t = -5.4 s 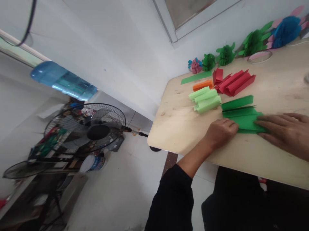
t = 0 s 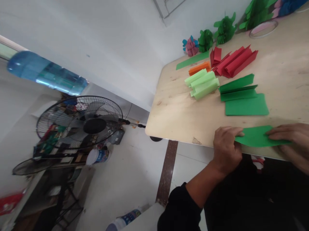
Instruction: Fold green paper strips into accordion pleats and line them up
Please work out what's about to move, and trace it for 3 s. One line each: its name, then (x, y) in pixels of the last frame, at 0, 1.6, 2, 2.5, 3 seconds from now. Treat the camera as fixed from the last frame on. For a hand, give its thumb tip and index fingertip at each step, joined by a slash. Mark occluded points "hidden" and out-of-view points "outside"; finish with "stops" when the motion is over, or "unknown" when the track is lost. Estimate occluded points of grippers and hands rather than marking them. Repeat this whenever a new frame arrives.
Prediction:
green paper strip: (258, 136) (254, 143) (255, 145) (255, 144) (255, 139)
left hand: (236, 142)/(246, 131) (240, 153)/(248, 151) (246, 154)/(248, 151) (250, 150)/(246, 153) (252, 146)/(245, 148)
right hand: (277, 145)/(271, 138) (269, 139)/(261, 129) (268, 137)/(265, 131) (268, 138)/(267, 133) (271, 154)/(267, 144)

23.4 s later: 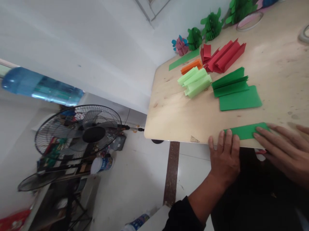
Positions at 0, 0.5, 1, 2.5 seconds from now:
green paper strip: (246, 132) (251, 136) (248, 133) (225, 92)
left hand: (236, 152)/(236, 137) (238, 150)/(239, 139) (232, 137)/(235, 133) (226, 109)/(229, 99)
right hand: (268, 157)/(253, 139) (276, 155)/(268, 129) (278, 141)/(257, 128) (280, 123)/(267, 105)

